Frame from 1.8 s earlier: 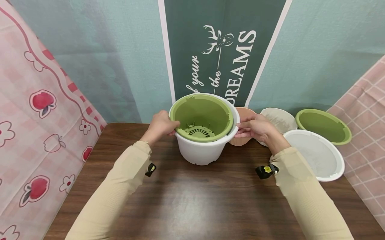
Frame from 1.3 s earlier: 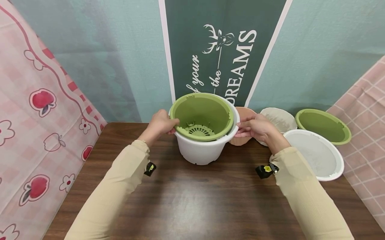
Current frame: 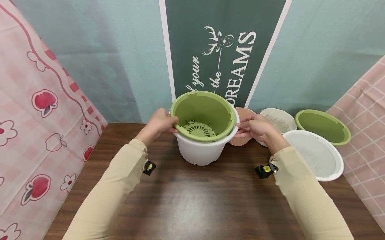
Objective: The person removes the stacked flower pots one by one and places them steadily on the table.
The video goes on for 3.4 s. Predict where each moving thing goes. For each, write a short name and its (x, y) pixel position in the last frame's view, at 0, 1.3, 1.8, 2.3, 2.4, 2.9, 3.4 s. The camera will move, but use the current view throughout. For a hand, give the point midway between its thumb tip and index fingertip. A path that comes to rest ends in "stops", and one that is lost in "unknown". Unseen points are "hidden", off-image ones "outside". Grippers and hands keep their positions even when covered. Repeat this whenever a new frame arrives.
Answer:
green plastic flower pot: (203, 117) (203, 115) (203, 112) (203, 111) (203, 110) (203, 107) (200, 101)
left hand: (179, 125) (179, 119) (178, 115) (178, 112) (178, 111) (175, 105) (172, 99)

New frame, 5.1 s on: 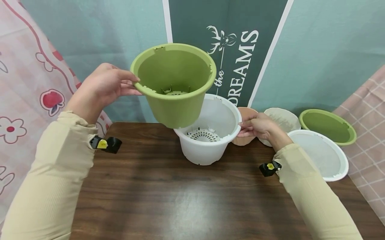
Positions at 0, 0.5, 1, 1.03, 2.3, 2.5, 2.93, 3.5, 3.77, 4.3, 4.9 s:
green plastic flower pot: (174, 84) (161, 80) (146, 81) (145, 81) (137, 94) (138, 98) (140, 105) (141, 113) (141, 116) (143, 121) (143, 124)
left hand: (142, 78) (128, 73) (109, 72) (108, 72) (103, 91) (106, 95) (111, 104) (114, 115) (115, 118) (118, 124) (120, 127)

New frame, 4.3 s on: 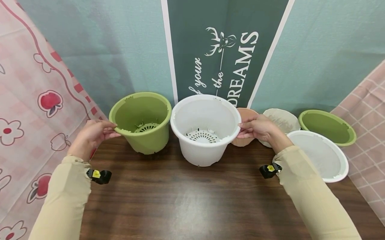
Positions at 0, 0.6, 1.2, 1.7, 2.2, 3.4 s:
green plastic flower pot: (142, 123) (142, 126) (142, 129) stops
left hand: (117, 126) (118, 130) (120, 133) (121, 135) stops

